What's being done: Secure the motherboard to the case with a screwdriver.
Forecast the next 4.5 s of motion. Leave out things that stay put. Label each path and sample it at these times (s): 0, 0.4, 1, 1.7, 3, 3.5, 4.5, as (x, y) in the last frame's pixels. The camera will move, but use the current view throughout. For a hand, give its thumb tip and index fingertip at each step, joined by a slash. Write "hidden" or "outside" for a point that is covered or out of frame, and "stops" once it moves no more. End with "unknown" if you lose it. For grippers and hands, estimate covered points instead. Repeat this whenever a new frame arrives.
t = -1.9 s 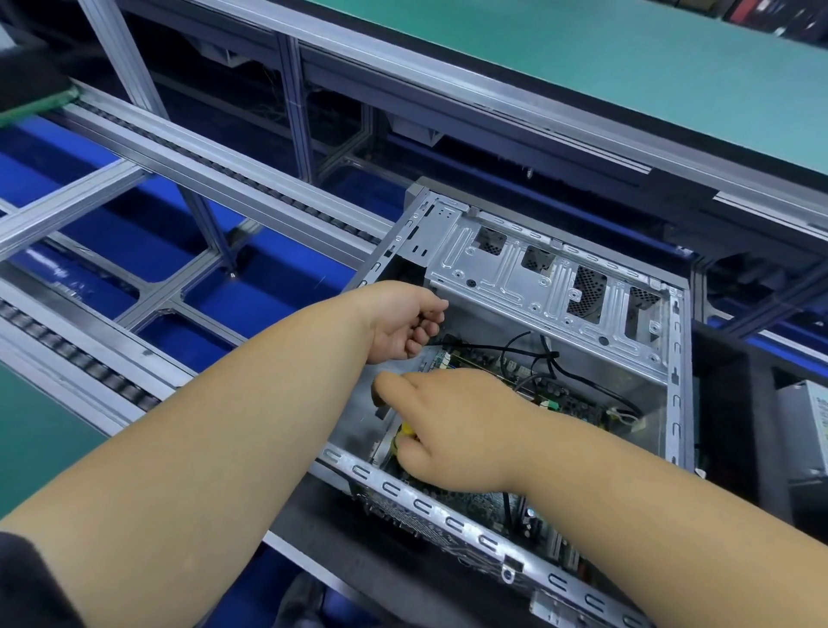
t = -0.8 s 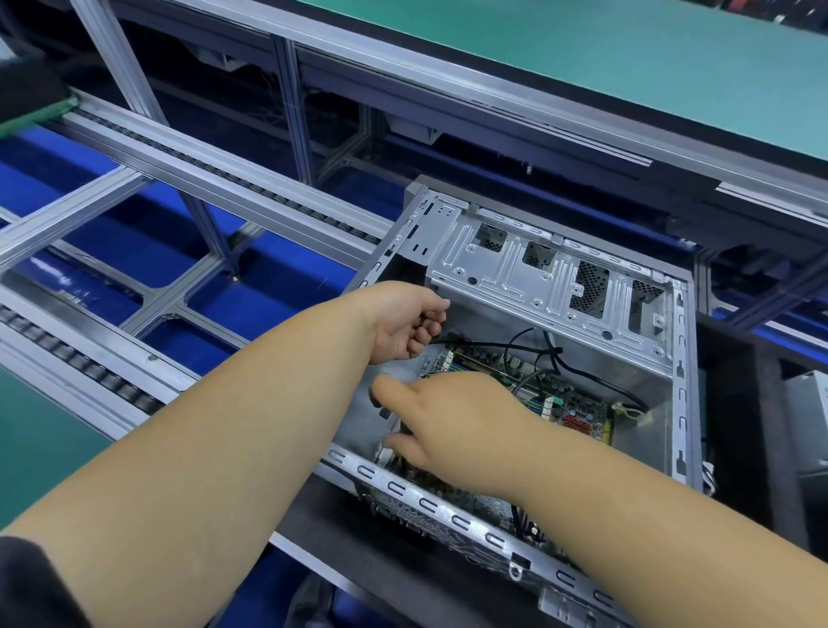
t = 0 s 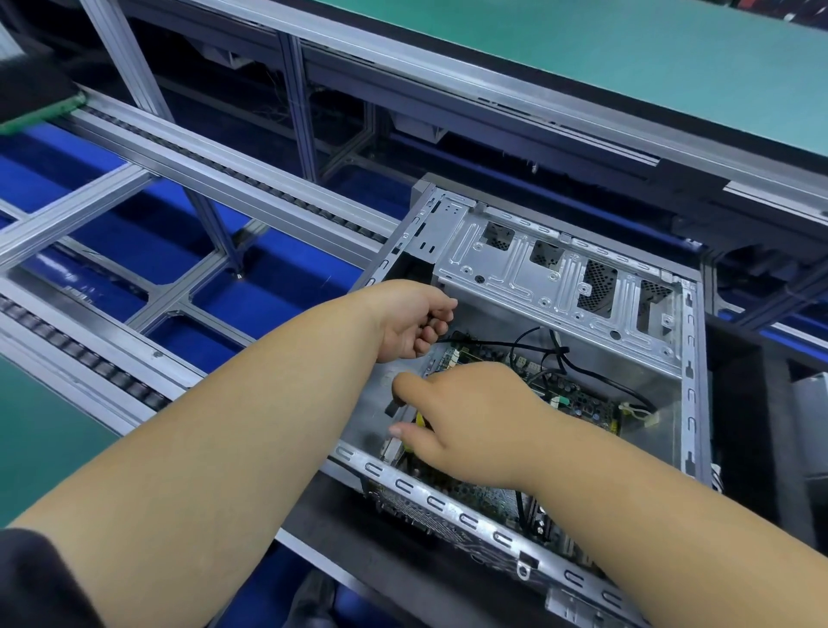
yellow and black screwdriver: (419, 420) (424, 425) (474, 379) (570, 306) (550, 311) (552, 316) (567, 326)
left hand: (453, 307)/(446, 319) (452, 306)/(447, 319) (435, 322)/(459, 322) (457, 314)/(470, 319) (449, 310)/(465, 310) (451, 312)/(467, 311) (445, 280)/(452, 295)
right hand: (392, 424)/(415, 401) (391, 429)/(406, 405) (457, 373)/(473, 371) (591, 288)/(587, 298) (564, 297)/(561, 304) (565, 304)/(563, 305) (574, 322)/(575, 315)

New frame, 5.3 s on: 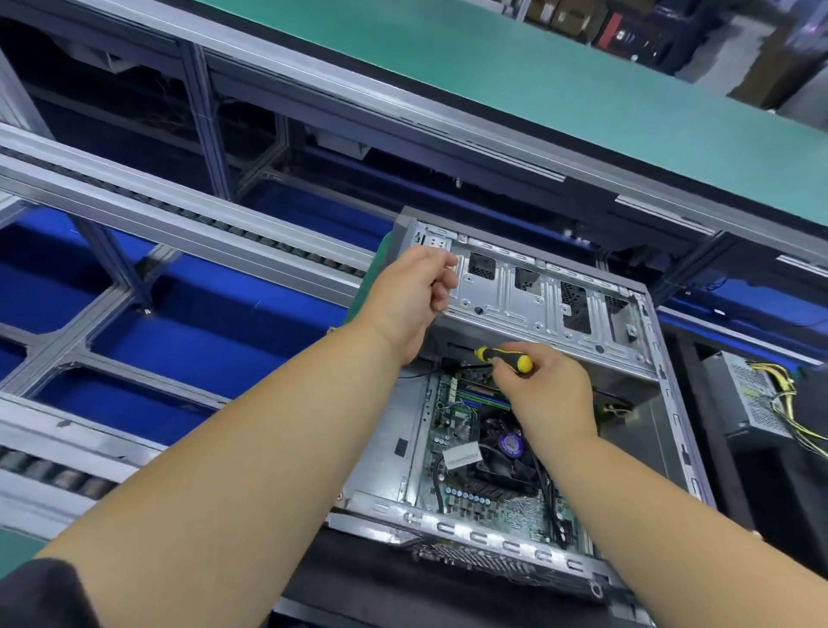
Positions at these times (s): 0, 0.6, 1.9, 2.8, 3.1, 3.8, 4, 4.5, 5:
yellow and black screwdriver: (501, 356) (506, 358) (489, 364) (469, 362) (465, 360) (479, 358) hidden hidden hidden
left hand: (439, 262)/(456, 263) (441, 266)/(459, 265) (440, 266)/(456, 263) (438, 265)/(456, 263) (439, 272)/(459, 270) (437, 377)/(431, 366) (437, 373)/(428, 370) (430, 366)/(428, 365) (428, 367)/(422, 368)
right hand: (497, 360)/(496, 352) (504, 359)/(506, 357) (477, 356)/(488, 359) (478, 370)/(488, 353) (486, 369)/(492, 352) (485, 359)/(486, 340) (494, 359)/(482, 345) (502, 356)/(488, 346) (480, 358)/(481, 344)

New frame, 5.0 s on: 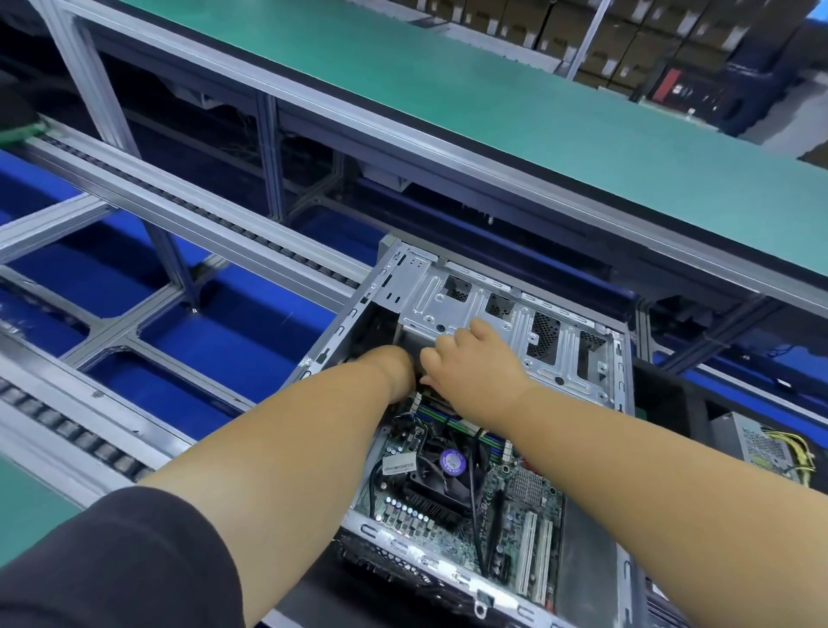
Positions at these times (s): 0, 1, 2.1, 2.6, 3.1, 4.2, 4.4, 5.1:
yellow and black screwdriver: hidden hidden (423, 375) (442, 376) (490, 382) (502, 389) (514, 386) (605, 399)
left hand: (396, 379)/(393, 380) (393, 384)/(392, 391) (396, 386)/(394, 385) (398, 386)/(396, 381) (404, 381)/(406, 369) stops
right hand: (436, 373)/(439, 359) (436, 377)/(431, 356) (437, 371)/(435, 348) (448, 387)/(470, 384) (490, 372)/(502, 370) (504, 376)/(510, 379) (519, 372)/(521, 377) (638, 391)/(615, 394)

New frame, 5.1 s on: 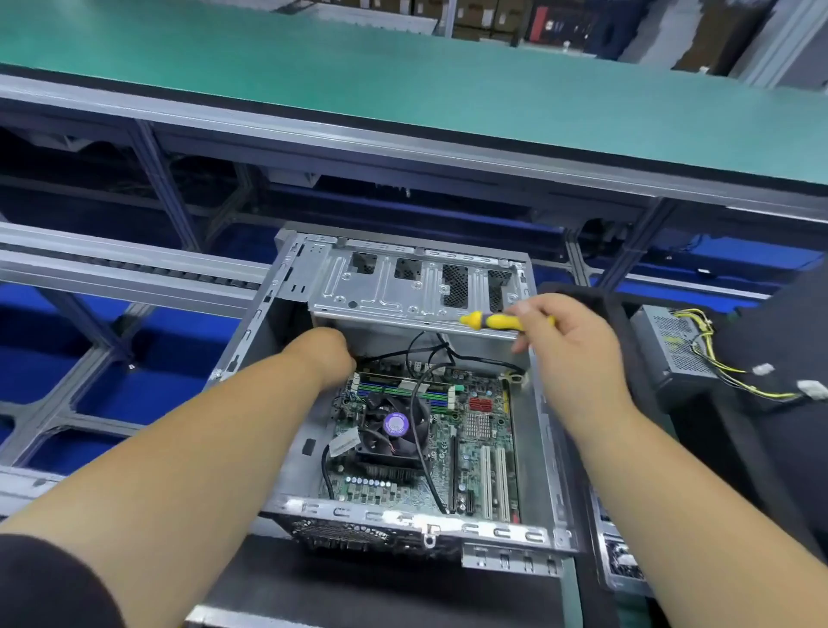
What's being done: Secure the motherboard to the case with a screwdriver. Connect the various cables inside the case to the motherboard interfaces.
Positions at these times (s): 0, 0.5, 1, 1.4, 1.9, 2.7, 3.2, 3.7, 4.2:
yellow and black screwdriver: (498, 321) (605, 448) (569, 542) hidden hidden hidden hidden hidden hidden
left hand: (342, 357)/(338, 359) (427, 358)/(422, 370) (441, 362)/(441, 374) (198, 450)/(213, 462) outside outside outside unknown
right hand: (521, 304)/(506, 314) (598, 458)/(610, 481) (574, 490)/(578, 485) (376, 373)/(367, 384) outside outside outside outside unknown

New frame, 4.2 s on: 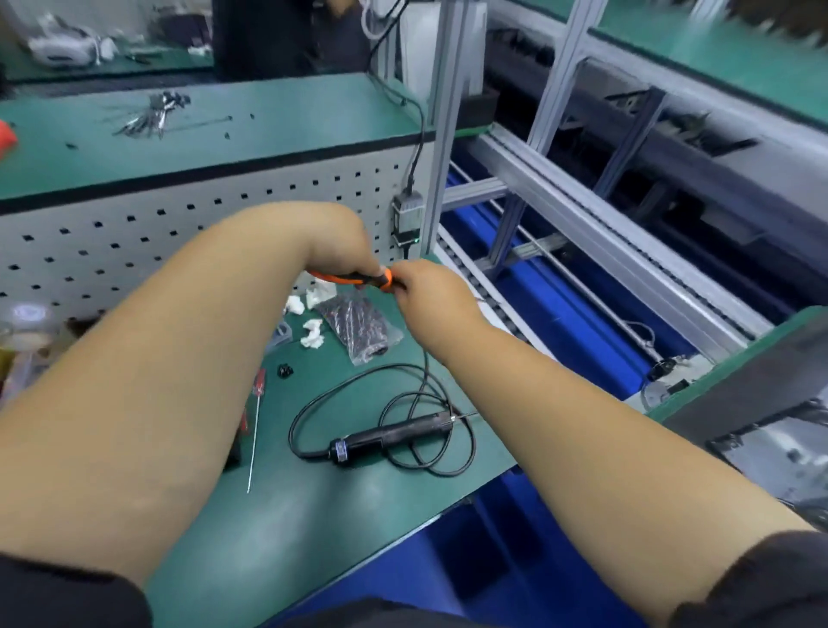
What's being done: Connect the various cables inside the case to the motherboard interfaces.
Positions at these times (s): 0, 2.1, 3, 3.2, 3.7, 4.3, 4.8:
long orange and black screwdriver: (380, 278) outside outside outside outside outside outside
left hand: (387, 272)/(351, 284) outside outside outside outside outside outside
right hand: (400, 283)/(396, 291) outside outside outside outside outside outside

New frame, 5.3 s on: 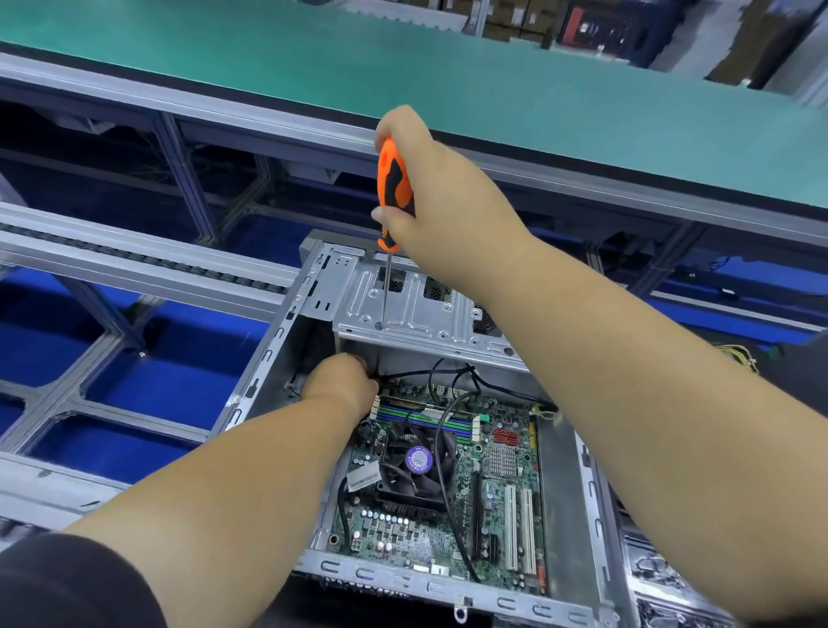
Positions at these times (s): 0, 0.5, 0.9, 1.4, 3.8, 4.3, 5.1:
right hand: (381, 205)/(385, 149) (377, 208)/(376, 153) (376, 213)/(370, 161) (370, 219)/(371, 166) (351, 167)/(381, 164) (354, 164)/(374, 156) (363, 164)/(356, 130)

